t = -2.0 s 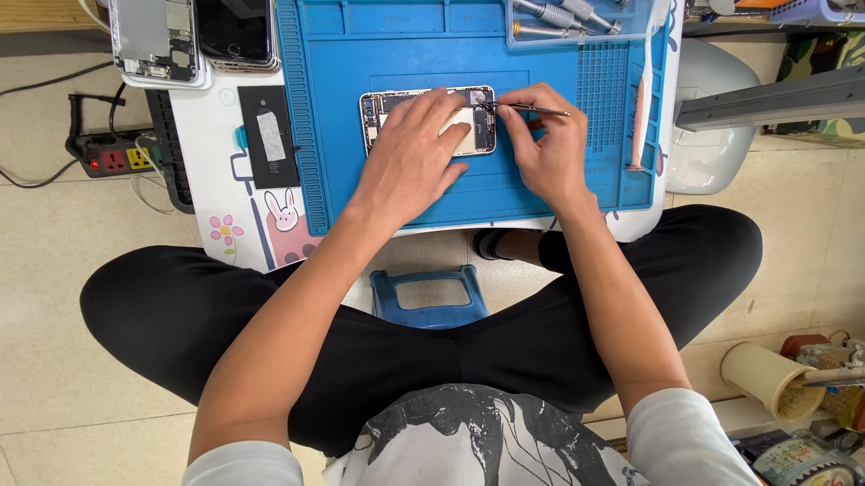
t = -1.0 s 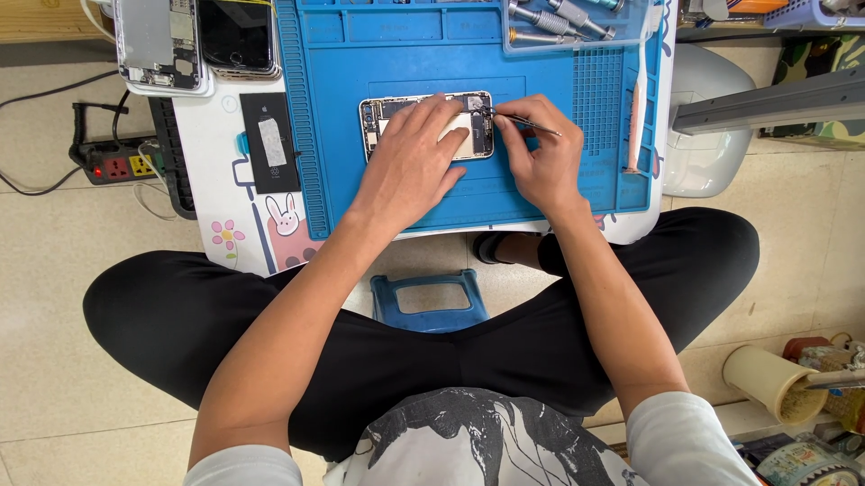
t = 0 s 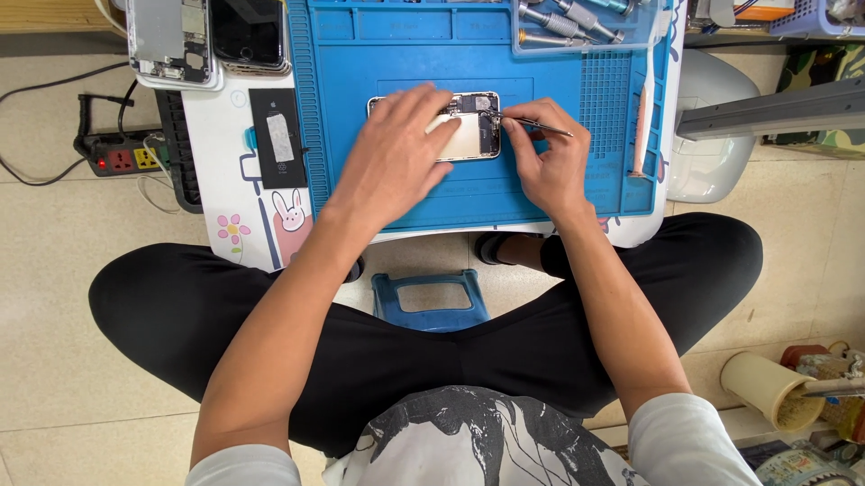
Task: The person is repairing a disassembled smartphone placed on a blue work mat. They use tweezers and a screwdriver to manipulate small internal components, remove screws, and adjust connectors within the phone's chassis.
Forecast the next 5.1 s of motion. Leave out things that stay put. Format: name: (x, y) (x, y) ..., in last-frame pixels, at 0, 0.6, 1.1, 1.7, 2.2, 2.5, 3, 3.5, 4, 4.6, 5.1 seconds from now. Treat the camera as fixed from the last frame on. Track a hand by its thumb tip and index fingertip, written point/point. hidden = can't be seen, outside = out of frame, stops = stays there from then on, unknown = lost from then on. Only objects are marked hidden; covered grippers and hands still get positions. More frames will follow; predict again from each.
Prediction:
curved metal tweezers: (535, 124) (435, 185) (447, 181) (446, 180) (551, 117) (544, 111) (538, 107) (472, 175) (446, 185) (472, 177) (588, 136)
left hand: (448, 167)/(455, 119) (378, 152)/(401, 110) (387, 155)/(404, 109) (390, 156)/(405, 104) (390, 156)/(407, 104) (396, 155)/(407, 106) (396, 155)/(406, 107) (398, 156)/(406, 107) (399, 156)/(404, 108) (398, 155)/(407, 107) (473, 164)/(470, 122)
right hand: (511, 116)/(504, 115) (410, 185)/(403, 184) (426, 179)/(419, 180) (423, 178)/(417, 173) (521, 108)/(519, 103) (518, 104)/(513, 103) (517, 101)/(510, 100) (443, 174)/(435, 175) (421, 185)/(419, 184) (439, 177)/(435, 174) (564, 146)/(578, 107)

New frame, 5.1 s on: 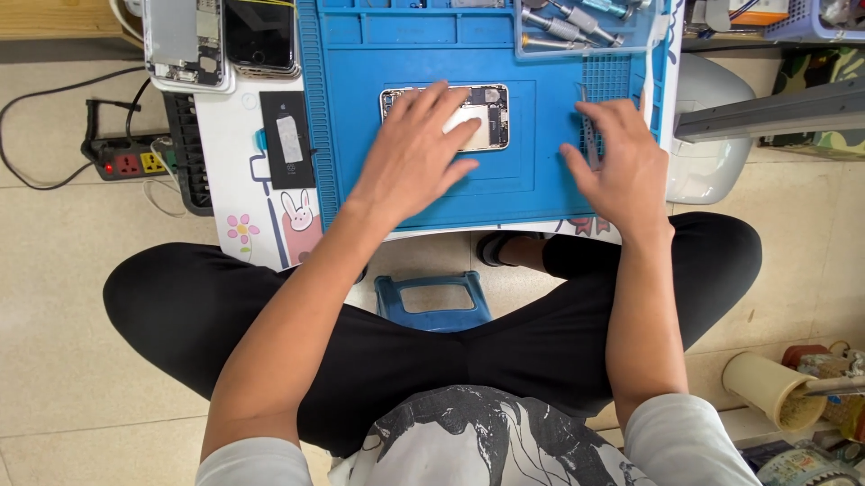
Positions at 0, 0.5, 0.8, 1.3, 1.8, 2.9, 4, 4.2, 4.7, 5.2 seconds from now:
silver precision screwdriver: (582, 20) (582, 20) (582, 20) (586, 15) (568, 76) (532, 80) (522, 88) (520, 87) stops
left hand: (477, 164)/(474, 123) (493, 178)/(491, 130) (500, 175)/(496, 123) (499, 171)/(495, 122) (500, 176)/(499, 119) (502, 177)/(494, 118) (501, 180)/(494, 117) (500, 180)/(495, 122) (500, 184)/(494, 126) (502, 183)/(496, 116)
right hand: (566, 145)/(579, 107) (576, 128)/(576, 103) (600, 24)/(604, 16) (594, 24)/(600, 9) (554, 82)/(555, 87) (518, 95)/(558, 58) (511, 100)/(544, 70) (506, 97)/(541, 64) (505, 98)/(533, 67) (510, 83)/(517, 74)

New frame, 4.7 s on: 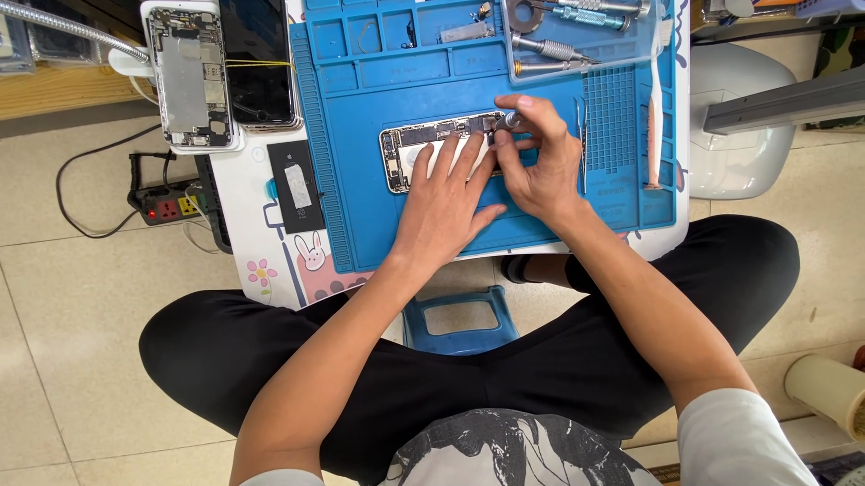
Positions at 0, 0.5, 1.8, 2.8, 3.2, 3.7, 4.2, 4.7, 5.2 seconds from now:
curved metal tweezers: (584, 146) (584, 146) (584, 146) (584, 146) (584, 146) (584, 146) (584, 146) (582, 127) (545, 164)
silver precision screwdriver: (510, 119) (501, 121) (518, 102) (603, 73) (597, 32) (575, 38) stops
left hand: (505, 210)/(493, 154) (507, 208)/(494, 144) (506, 208)/(500, 145) (492, 158)/(492, 124) (486, 146)/(488, 127) (481, 133)/(480, 134) (478, 123)/(472, 128) (456, 156)/(467, 166) (423, 166)/(439, 171)
right hand: (498, 129)/(521, 98) (497, 118)/(501, 111) (500, 122)/(531, 76) (585, 52)/(626, 65) (584, 29)/(595, 20) (590, 37)/(581, 29) (594, 93)/(593, 88) (579, 140)/(589, 112) (543, 163)/(530, 155)

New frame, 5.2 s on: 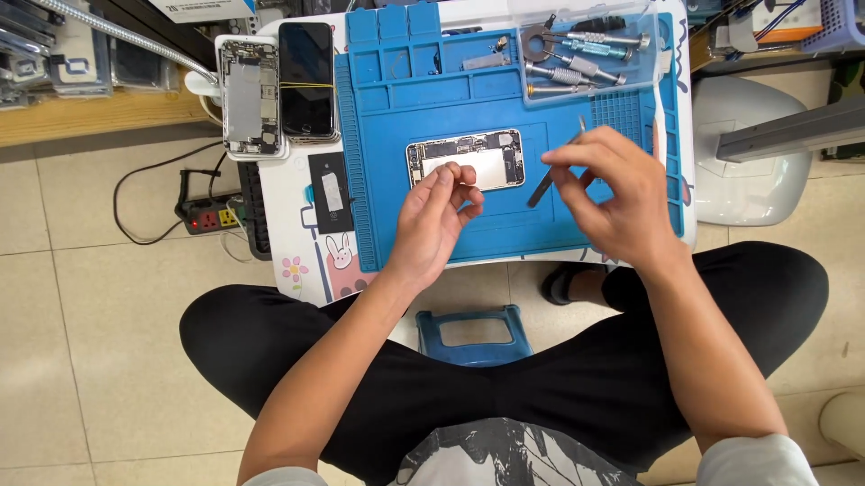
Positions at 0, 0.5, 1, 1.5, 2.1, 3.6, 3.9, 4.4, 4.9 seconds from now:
curved metal tweezers: (556, 169) (592, 211) (540, 234) (529, 237) (544, 206) (539, 173) (534, 160) (532, 158) (524, 159)
left hand: (447, 171)/(461, 177) (457, 183)/(470, 186) (464, 189)/(476, 192) (467, 189)/(475, 189) (431, 166)/(457, 159) (411, 180)/(398, 158) (411, 175)/(402, 154) stops
right hand: (553, 167)/(542, 159) (542, 188)/(541, 171) (508, 210)/(496, 209) (510, 215)/(491, 212) (509, 190)/(494, 191) (509, 150)/(498, 155) (515, 172)/(516, 153) (517, 172)/(516, 146) (500, 173)/(511, 147)

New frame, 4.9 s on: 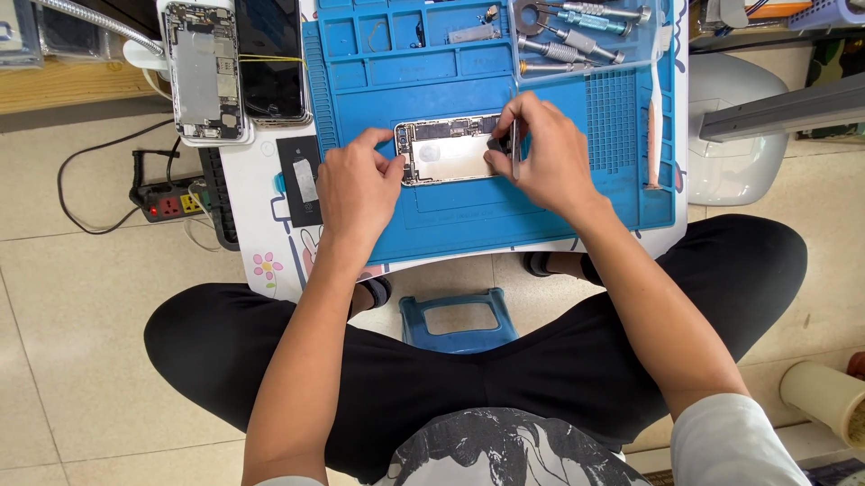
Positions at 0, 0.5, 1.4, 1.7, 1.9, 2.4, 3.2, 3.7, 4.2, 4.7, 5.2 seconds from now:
curved metal tweezers: (515, 143) (563, 135) (571, 187) (523, 220) (476, 214) (459, 207) (569, 159) (567, 146) (562, 139) (560, 133) (556, 124)
small black phone component: (497, 143) (514, 143) (545, 182) (489, 207) (445, 208) (426, 204) hidden hidden hidden hidden (420, 202)
left hand: (397, 158)/(390, 134) (398, 155)/(390, 129) (411, 160)/(397, 132) (408, 162)/(396, 134) (409, 164)/(395, 134) (405, 166)/(392, 131) (498, 218)/(493, 174) (512, 207)/(498, 162) (514, 206)/(499, 157) (514, 207)/(499, 164) (514, 200)/(497, 165)
right hand: (490, 159)/(503, 131) (527, 127)/(554, 116) (554, 189)/(560, 182) (499, 213)/(507, 209) (459, 211)/(461, 211) (440, 205)/(444, 204) (533, 172)/(557, 125) (565, 150)/(551, 139) (566, 152)/(561, 121) (561, 143)/(557, 113) (558, 139)/(556, 103)

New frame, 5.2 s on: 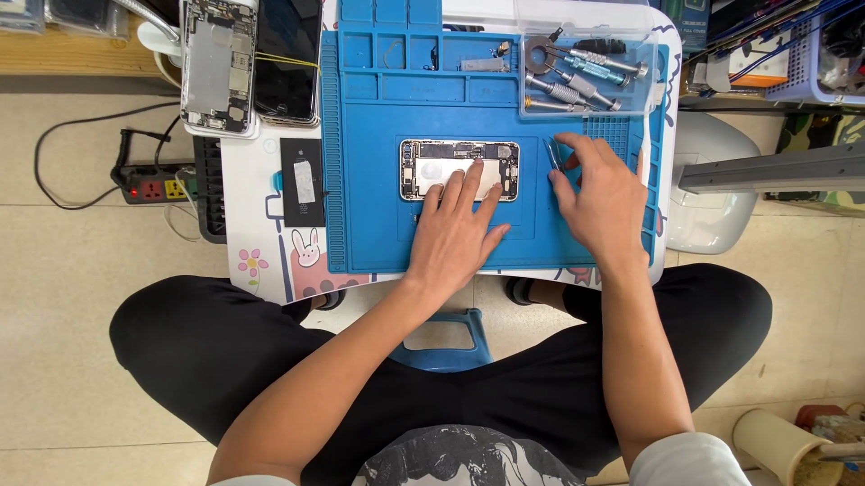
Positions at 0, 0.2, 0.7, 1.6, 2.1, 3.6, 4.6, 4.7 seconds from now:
curved metal tweezers: (556, 159) (555, 159) (509, 162) (505, 162) (503, 162) (505, 163) stops
left hand: (508, 226)/(495, 191) (509, 227)/(496, 190) (510, 232)/(496, 191) (508, 232)/(496, 190) (508, 229)/(496, 190) (506, 221)/(492, 187) (480, 191)/(473, 161) (480, 190)/(473, 161)
right hand: (556, 174)/(557, 140) (554, 166)/(560, 152) (512, 164)/(506, 159) (507, 159)/(502, 159) (508, 161)/(501, 161) (508, 162)/(503, 160) (500, 157)/(495, 148) (501, 158)/(496, 147)

